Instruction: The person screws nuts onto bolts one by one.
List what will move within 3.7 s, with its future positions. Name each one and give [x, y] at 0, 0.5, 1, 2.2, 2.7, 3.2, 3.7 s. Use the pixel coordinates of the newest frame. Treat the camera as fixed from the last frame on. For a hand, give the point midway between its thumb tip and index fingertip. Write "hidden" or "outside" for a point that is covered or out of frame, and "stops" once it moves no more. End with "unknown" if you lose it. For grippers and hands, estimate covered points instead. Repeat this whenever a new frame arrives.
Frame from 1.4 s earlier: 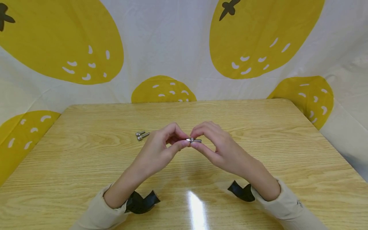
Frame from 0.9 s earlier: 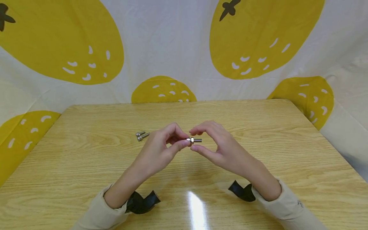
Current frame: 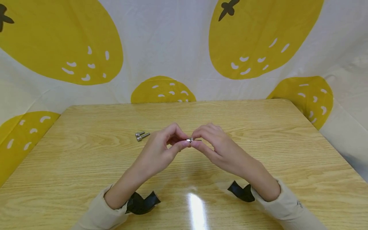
silver bolt: [194, 141] [194, 141] [193, 141] [191, 141] [194, 141] [193, 141] [179, 129]
silver hex nut: [191, 140] [191, 141] [190, 140] [190, 141] [190, 141] [190, 141] [176, 130]
left hand: [188, 145] [187, 144] [187, 145] [187, 145] [187, 144] [187, 144] [175, 133]
right hand: [190, 145] [190, 145] [189, 144] [190, 145] [189, 144] [190, 142] [192, 137]

